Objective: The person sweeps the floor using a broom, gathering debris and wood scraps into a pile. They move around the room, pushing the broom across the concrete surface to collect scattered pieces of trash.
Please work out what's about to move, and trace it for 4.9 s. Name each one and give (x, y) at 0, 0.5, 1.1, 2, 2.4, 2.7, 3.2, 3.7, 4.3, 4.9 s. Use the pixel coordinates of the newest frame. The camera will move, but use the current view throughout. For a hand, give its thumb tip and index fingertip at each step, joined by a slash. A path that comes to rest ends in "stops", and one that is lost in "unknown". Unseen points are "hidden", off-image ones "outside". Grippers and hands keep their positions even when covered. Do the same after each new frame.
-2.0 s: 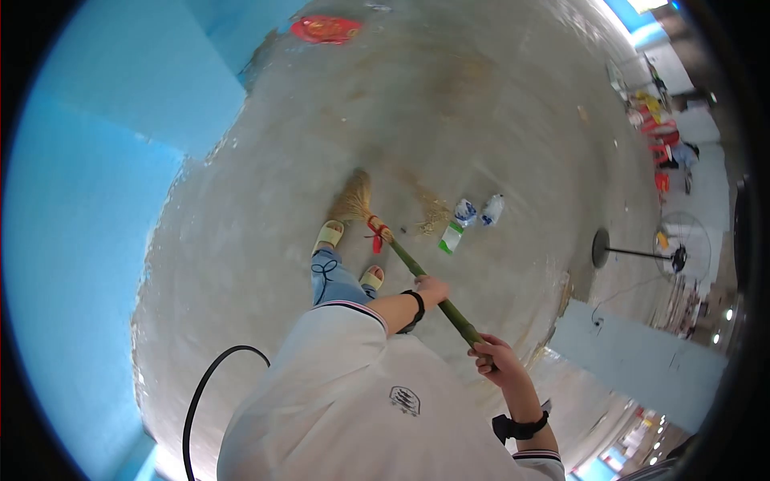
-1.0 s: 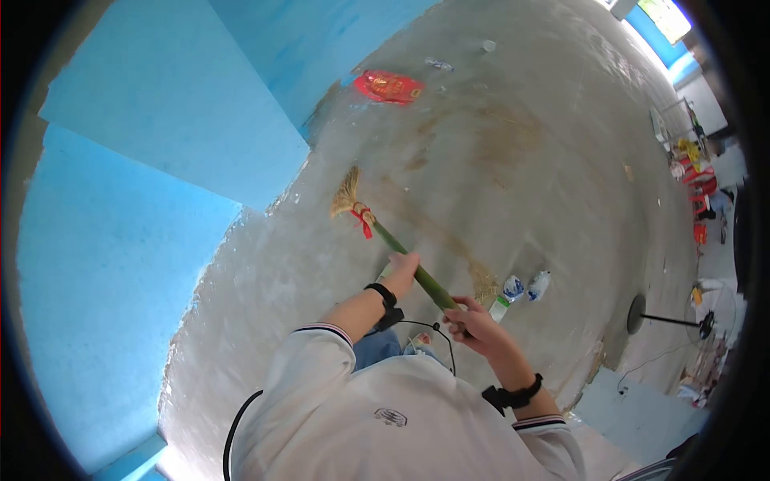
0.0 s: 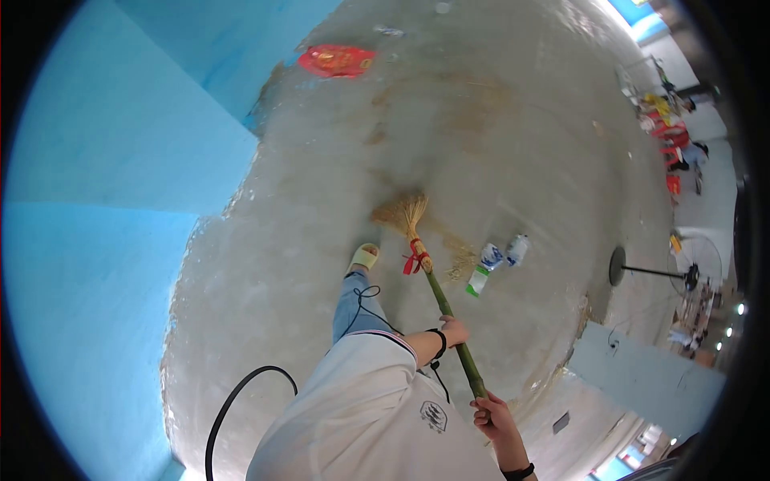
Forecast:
straw broom with green bamboo handle: (434, 285) (471, 347) (382, 253) (471, 339) (487, 366) (465, 327) (369, 210) (410, 240) (480, 356) (493, 407)
green and white carton: (478, 281) (478, 281) (478, 281) (478, 281) (478, 281) (478, 281) (478, 281) (478, 281) (478, 281) (517, 355)
crumpled blue and white wrapper: (491, 256) (491, 256) (491, 256) (491, 256) (491, 256) (491, 256) (491, 256) (491, 256) (491, 256) (550, 341)
pile of straw and sawdust debris: (458, 259) (476, 282) (504, 273) (483, 278) (516, 330) (462, 272) (462, 272) (462, 272) (465, 271) (474, 305)
left hand: (460, 336)/(450, 330) (469, 373)/(456, 359) (405, 268)/(401, 269) (476, 376)/(460, 358) (477, 388)/(464, 373) (458, 340)/(448, 333) (381, 232)/(372, 233) (424, 278)/(401, 267) (462, 378)/(453, 363) (468, 417)/(463, 406)
right hand: (480, 401)/(479, 390) (485, 455)/(490, 439) (448, 348)/(442, 327) (489, 442)/(488, 430) (490, 466)/(494, 451) (485, 433)/(487, 413) (435, 305)/(429, 288) (462, 337)/(458, 327) (483, 438)/(478, 432) (484, 479)/(481, 471)

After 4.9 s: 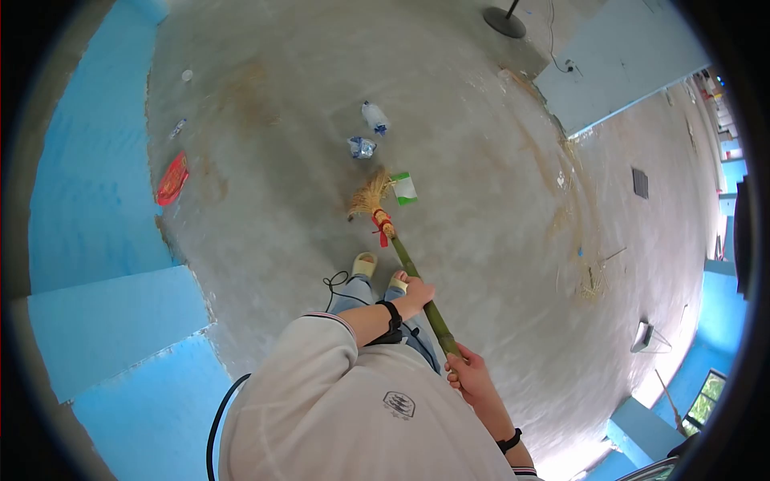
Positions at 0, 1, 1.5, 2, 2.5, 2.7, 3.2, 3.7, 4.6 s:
straw broom with green bamboo handle: (404, 259) (397, 219) (462, 234) (346, 249) (315, 231) (350, 227) (488, 212) (533, 216) (440, 244)
green and white carton: (404, 188) (387, 181) (408, 195) (400, 188) (400, 188) (400, 188) (421, 181) (467, 189) (460, 191)
crumpled blue and white wrapper: (361, 148) (343, 136) (366, 146) stops
pile of straw and sawdust debris: (378, 192) (381, 188) (384, 195) (373, 196) (373, 196) (373, 196) (409, 190) (449, 179) (443, 181)
left hand: (429, 288)/(415, 282) (440, 259)/(421, 239) (484, 258)/(470, 253) (377, 251)/(378, 252) (352, 236)/(347, 240) (393, 234)/(377, 241) (519, 224)/(495, 230) (550, 228)/(532, 231) (477, 242)/(454, 243)
right hand: (449, 357)/(447, 345) (461, 293)/(456, 292) (536, 314)/(529, 309) (434, 299)/(425, 292) (374, 257)/(372, 255) (429, 256)/(424, 255) (578, 253)/(570, 253) (622, 272)/(611, 262) (536, 269)/(528, 267)

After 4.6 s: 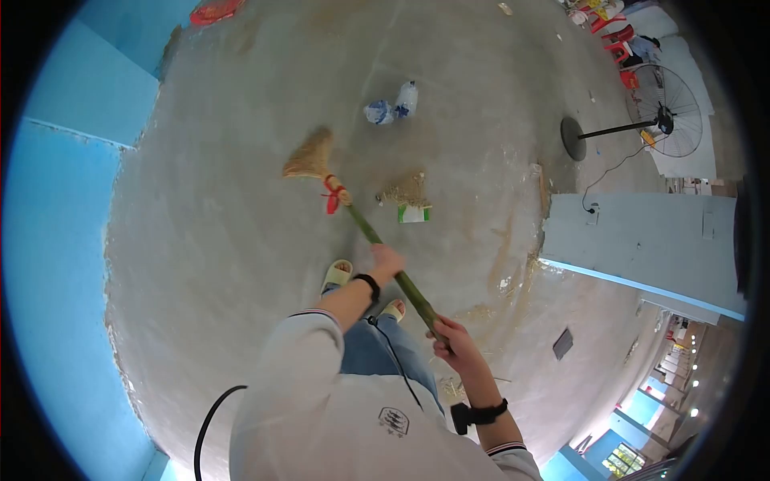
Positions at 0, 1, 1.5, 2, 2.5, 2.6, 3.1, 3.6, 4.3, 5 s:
straw broom with green bamboo handle: (366, 228) (422, 264) (321, 146) (426, 223) (496, 310) (498, 310) (486, 236) (481, 250) (523, 297) (503, 107)
green and white carton: (414, 214) (414, 214) (414, 214) (414, 214) (436, 224) (436, 223) (425, 227) stops
pile of straw and sawdust debris: (407, 191) (407, 191) (407, 191) (407, 191) (423, 216) (424, 212) (434, 216) stops
left hand: (398, 261)/(377, 244) (438, 276)/(417, 268) (342, 173)/(331, 174) (447, 268)/(425, 254) (492, 340)/(471, 324) (487, 336)/(470, 322) (470, 260)/(467, 256) (470, 290)/(457, 273) (507, 323)/(489, 301) (491, 142)/(480, 133)
right hand: (438, 323)/(430, 316) (517, 359)/(508, 343) (395, 206)/(387, 202) (512, 315)/(503, 309) (529, 406)/(527, 395) (531, 406)/(530, 393) (510, 326)/(510, 311) (518, 349)/(513, 340) (529, 397)/(528, 385) (544, 166)/(537, 162)

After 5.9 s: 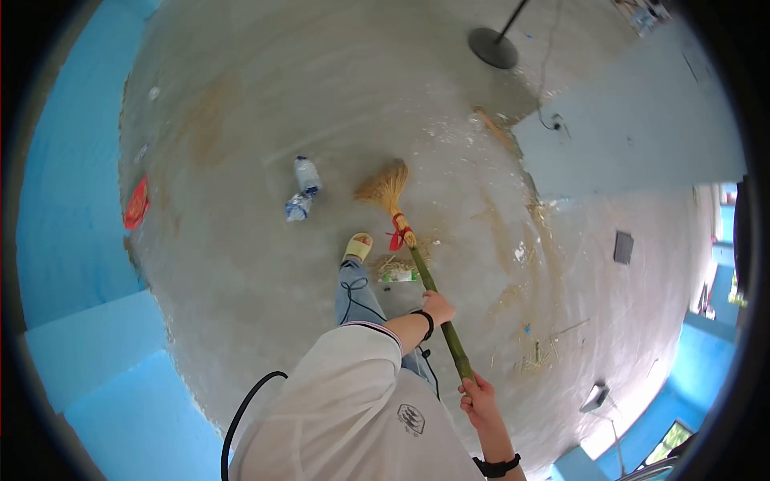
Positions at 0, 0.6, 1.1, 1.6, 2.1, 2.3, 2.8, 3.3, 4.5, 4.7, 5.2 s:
straw broom with green bamboo handle: (423, 271) (477, 284) (364, 133) (394, 151) (474, 292) (477, 311) (453, 168) (463, 78) (512, 320) (499, 306) (470, 165)
flat wooden stick: (496, 130) (496, 130) (496, 130) (496, 130) (496, 130) (496, 130) (496, 130) (496, 130) (568, 276) (508, 226) (508, 226)
left hand: (438, 314)/(438, 304) (486, 312)/(469, 298) (378, 162)/(373, 161) (414, 186)/(406, 185) (474, 338)/(460, 314) (470, 356)/(457, 329) (457, 218)/(446, 195) (465, 116)/(457, 101) (495, 345)/(487, 331) (486, 325)/(476, 324) (469, 213)/(459, 206)
right hand: (466, 382)/(465, 371) (521, 403)/(517, 390) (407, 189)/(403, 185) (458, 213)/(455, 210) (479, 409)/(475, 401) (474, 432)/(472, 421) (478, 286)/(475, 272) (470, 113)/(466, 114) (466, 420)/(472, 407) (446, 428)/(460, 415) (465, 315)/(465, 309)

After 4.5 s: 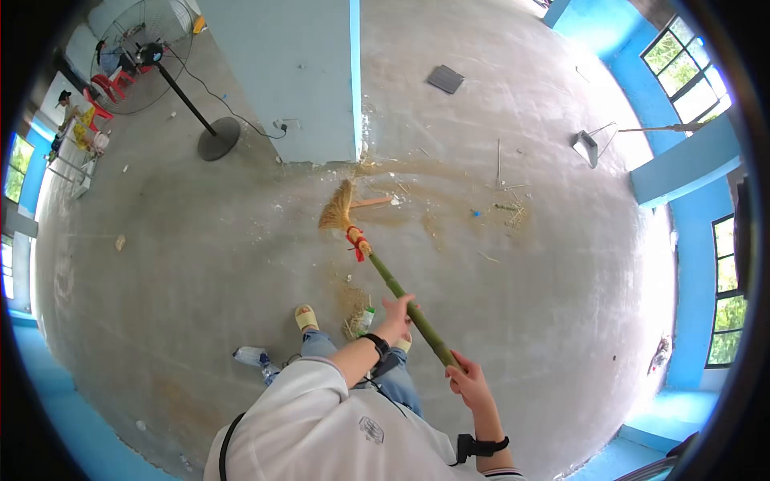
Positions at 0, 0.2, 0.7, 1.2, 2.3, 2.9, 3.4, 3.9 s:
straw broom with green bamboo handle: (387, 277) (364, 287) (242, 264) (187, 220) (190, 161) (249, 234) (239, 230) (251, 178)
flat wooden stick: (371, 202) (363, 203) (363, 203) (363, 203) (363, 203) (279, 167) (375, 208) (375, 208)
left hand: (414, 296)/(404, 293) (392, 296)/(391, 302) (286, 275)/(281, 278) (220, 228)/(223, 229) (204, 190)/(206, 193) (269, 269)/(269, 261) (269, 261)/(268, 258) (279, 208)/(276, 213)
right hand: (449, 370)/(448, 353) (439, 394)/(440, 372) (311, 348)/(316, 340) (191, 275)/(199, 273) (151, 196)/(156, 198) (200, 304)/(209, 305) (211, 307)/(219, 305) (250, 195)/(253, 201)

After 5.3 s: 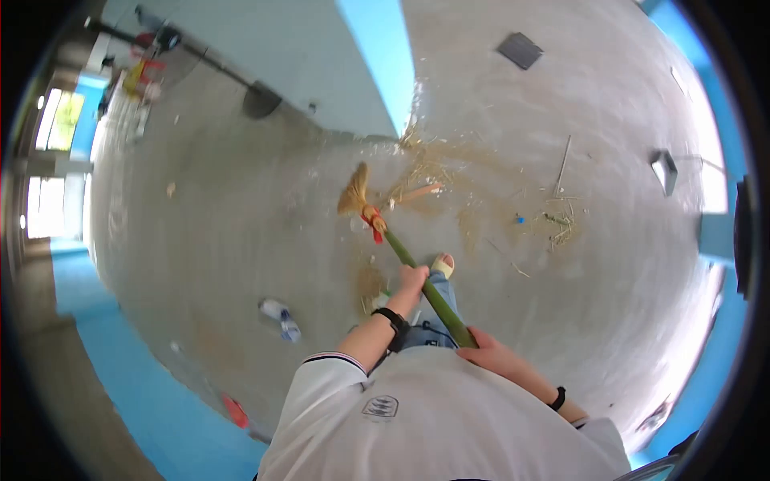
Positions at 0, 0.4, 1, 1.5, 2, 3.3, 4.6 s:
straw broom with green bamboo handle: (399, 250) (345, 309) (375, 382) (353, 428) (355, 373) (428, 332) (340, 371)
green and white carton: (379, 302) (379, 302) (379, 302) (379, 302) (379, 302) (415, 304) (342, 362)
pile of straw and sawdust debris: (369, 284) (369, 284) (369, 284) (369, 284) (369, 284) (401, 310) (326, 359)
flat wooden stick: (416, 192) (416, 192) (416, 192) (416, 192) (416, 192) (368, 294) (311, 348)
left hand: (429, 274)/(424, 274) (388, 303)/(387, 303) (419, 350)/(412, 345) (375, 400)/(378, 400) (383, 342)/(386, 345) (477, 302)/(463, 300) (364, 338)/(367, 337)
right hand: (461, 354)/(464, 338) (426, 412)/(425, 384) (446, 471)/(441, 459) (391, 445)/(388, 437) (385, 387)/(381, 379) (495, 427)/(487, 413) (357, 397)/(356, 390)

